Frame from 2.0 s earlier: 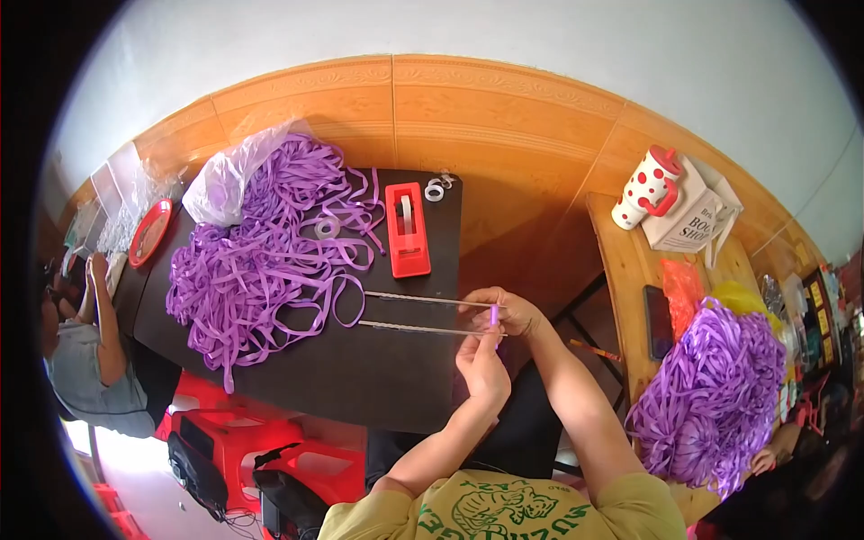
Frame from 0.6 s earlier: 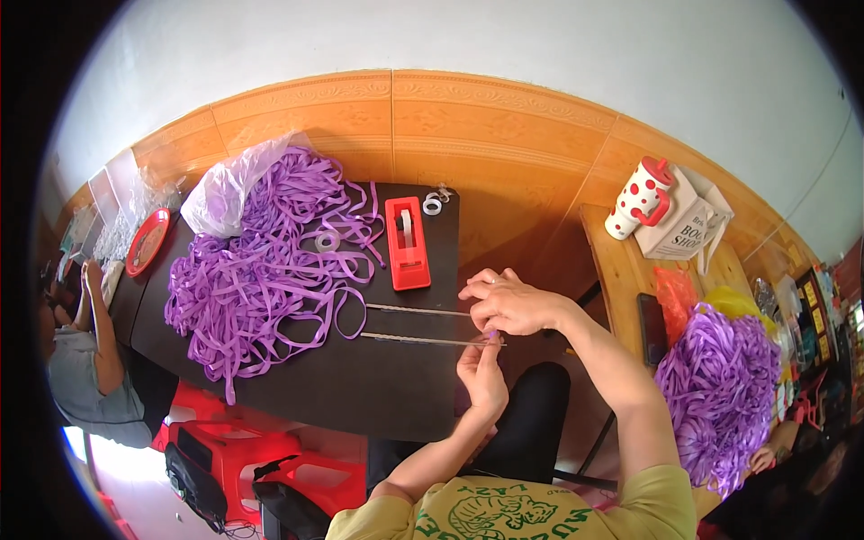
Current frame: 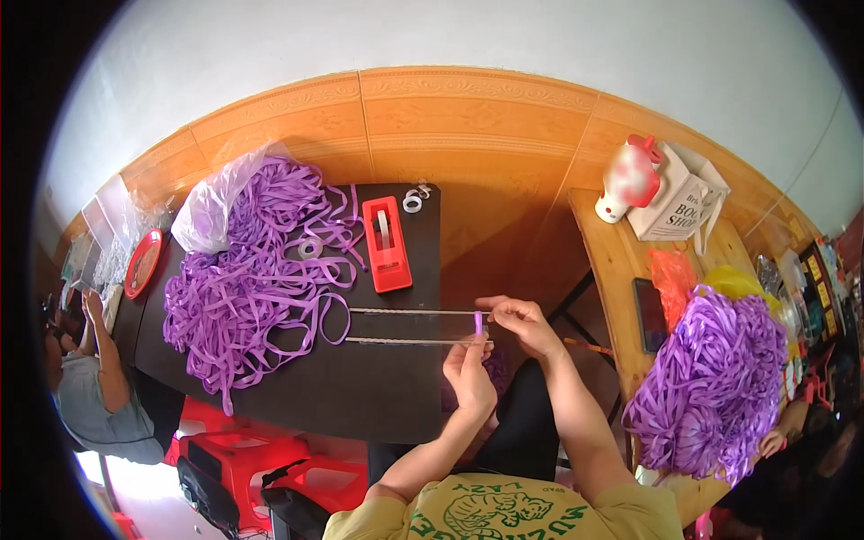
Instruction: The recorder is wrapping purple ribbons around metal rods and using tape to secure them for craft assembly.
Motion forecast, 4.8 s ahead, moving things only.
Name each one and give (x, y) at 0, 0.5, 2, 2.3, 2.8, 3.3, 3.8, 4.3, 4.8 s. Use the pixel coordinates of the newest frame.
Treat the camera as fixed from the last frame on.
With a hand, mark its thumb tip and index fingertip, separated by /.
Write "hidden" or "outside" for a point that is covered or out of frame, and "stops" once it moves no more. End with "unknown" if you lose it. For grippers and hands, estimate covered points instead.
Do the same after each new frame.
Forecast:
purple ribbon: (478, 325) (479, 324) (489, 335) (538, 337) hidden hidden hidden hidden hidden
purple ribbon: (333, 319) (333, 319) (333, 319) (333, 319) (333, 319) (333, 319) (328, 326) (309, 318) (454, 319)
left hand: (480, 339)/(483, 338) (478, 337)/(483, 341) (491, 475)/(502, 476) (467, 463)/(483, 463) (449, 477)/(465, 470) outside (388, 481)/(387, 469) (298, 336)/(288, 309) (436, 360)/(453, 355)
right hand: (495, 319)/(492, 322) (490, 327)/(467, 331) (491, 316)/(497, 303) (537, 314)/(542, 310) (499, 360)/(503, 355) (471, 386)/(468, 380) (318, 303)/(314, 300) (324, 304)/(303, 297) (477, 296)/(466, 284)

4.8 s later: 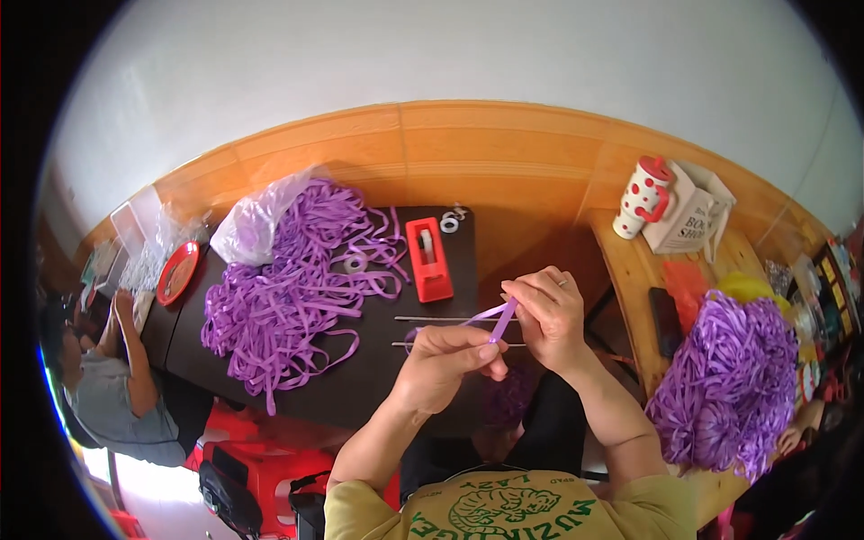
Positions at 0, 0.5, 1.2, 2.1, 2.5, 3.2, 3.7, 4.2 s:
purple ribbon: (499, 319) (482, 330) (524, 344) (537, 375) (531, 356) (507, 333) (500, 351) (497, 366)
left hand: (487, 350)/(502, 346) (427, 288)/(452, 280) (507, 325)/(517, 321) (544, 379)/(549, 374) (537, 366)/(541, 365) (513, 342)/(511, 337) (505, 372)/(506, 369) (505, 406)/(506, 402)
right hand: (518, 300)/(511, 288) (538, 331)/(534, 332) (562, 356)/(560, 349) (554, 362)/(555, 357) (543, 340)/(542, 332) (510, 329)/(510, 324) (500, 368)/(501, 366) (494, 390)/(493, 388)

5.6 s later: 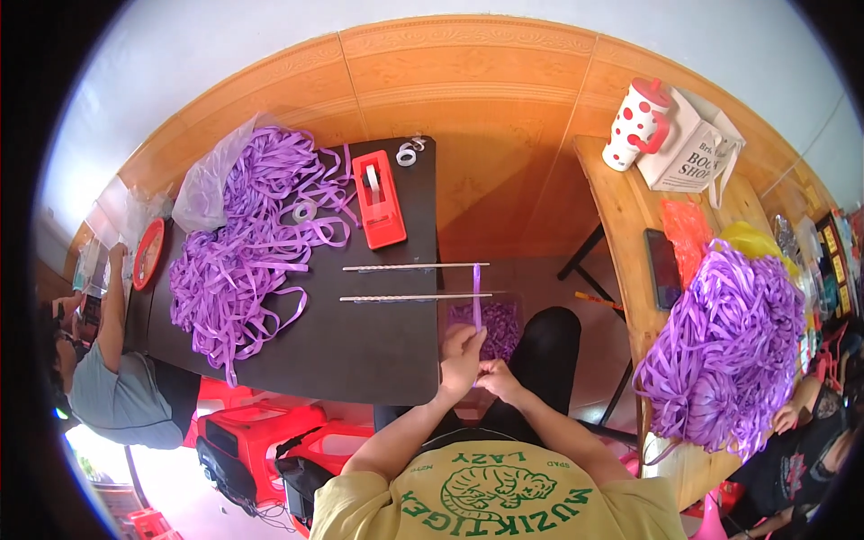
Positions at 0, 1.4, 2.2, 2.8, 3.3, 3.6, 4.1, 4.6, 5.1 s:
purple ribbon: (477, 302) (481, 292) (481, 306) (470, 239) (473, 246) (481, 256) (471, 286) stops
left hand: (480, 335)/(476, 334) (483, 313)/(490, 313) (488, 354)/(496, 357) (518, 375)/(530, 361) (479, 288)/(476, 273) (476, 268)/(471, 253) (474, 270)/(480, 266) stops
right hand: (470, 383)/(471, 380) (509, 350)/(509, 351) (484, 324)/(479, 314) (478, 227)/(477, 232) (473, 231)/(474, 235) (476, 250)/(477, 254) (490, 301)/(488, 298) (481, 308)/(488, 294) (483, 309)/(483, 308)

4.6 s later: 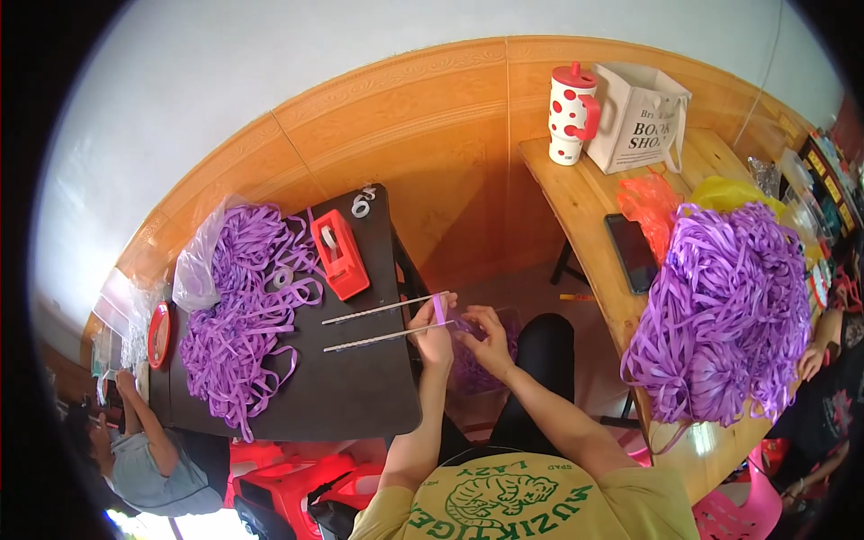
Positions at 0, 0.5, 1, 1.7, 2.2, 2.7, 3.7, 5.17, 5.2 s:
purple ribbon: (445, 316) (448, 317) (449, 317) (452, 323) (455, 320) (456, 322) (459, 308) (526, 366) (525, 367)
left hand: (440, 298)/(445, 292) (441, 298)/(446, 291) (448, 307)/(448, 300) (461, 350)/(463, 350) (458, 349)/(461, 348) (464, 352)/(466, 346) (457, 323)/(443, 308) (486, 399)/(493, 405) (486, 405)/(493, 411)
right hand: (463, 333)/(466, 318) (468, 333)/(468, 332) (472, 345)/(471, 343) (478, 343)/(478, 343) (486, 347)/(480, 342) (473, 337)/(469, 345) (500, 339)/(500, 337) (558, 325)/(557, 320) (562, 315)/(560, 310)

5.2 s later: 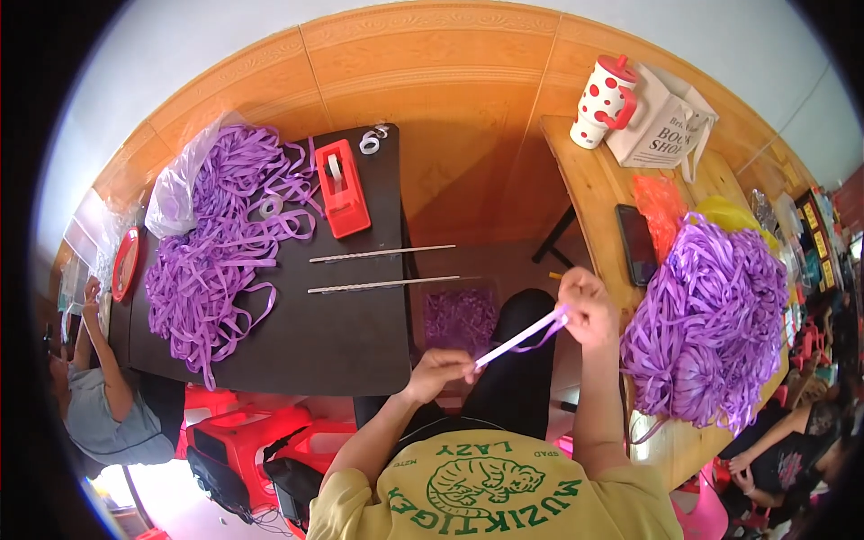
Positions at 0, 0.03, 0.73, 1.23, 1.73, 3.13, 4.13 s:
purple ribbon: (521, 337) (519, 338) (480, 373) (482, 349) (489, 327) (463, 262) (447, 264)
left hand: (472, 367)/(478, 374) (471, 374)/(477, 380) (477, 380)/(487, 368) (476, 367)/(482, 345) (479, 349)/(479, 342) (467, 282)/(467, 278) (450, 277)/(451, 273)
right hand: (563, 300)/(563, 295) (567, 291)/(566, 286) (498, 368)/(479, 342) (495, 334)/(489, 325) (510, 313)/(507, 305) (467, 246)/(466, 240) (447, 269)/(447, 262)

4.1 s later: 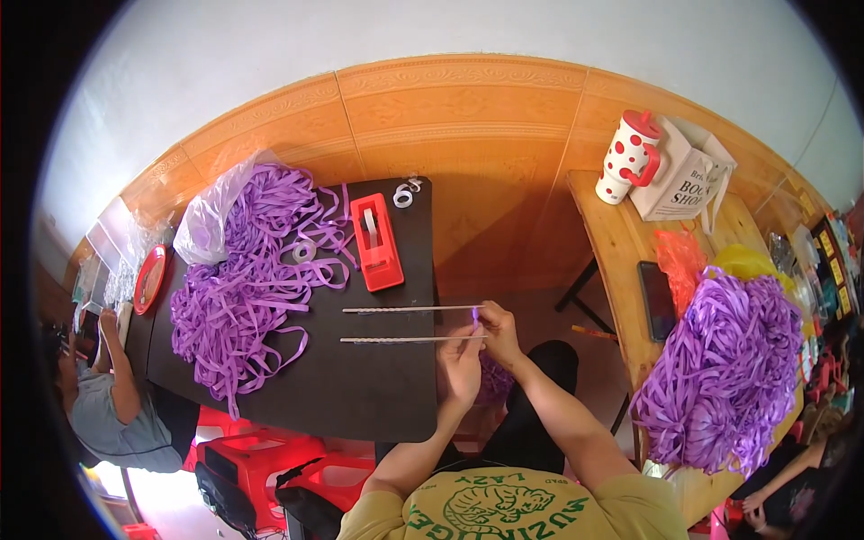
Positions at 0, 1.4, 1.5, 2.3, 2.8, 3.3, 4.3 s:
purple ribbon: (475, 317) (472, 354) (472, 351) (476, 337) (476, 331) (477, 344) (468, 299)
left hand: (478, 330)/(479, 326) (476, 355)/(477, 348) (476, 359)/(475, 351) (478, 345)/(481, 339) (478, 352)/(484, 352) (477, 373)/(482, 378) (475, 324)/(473, 308)
right hand: (475, 321)/(475, 315) (472, 411)/(472, 405) (472, 416)/(473, 411) (472, 439)/(470, 433) (517, 366)/(517, 359) (481, 364)/(476, 349) (469, 283)/(469, 287)

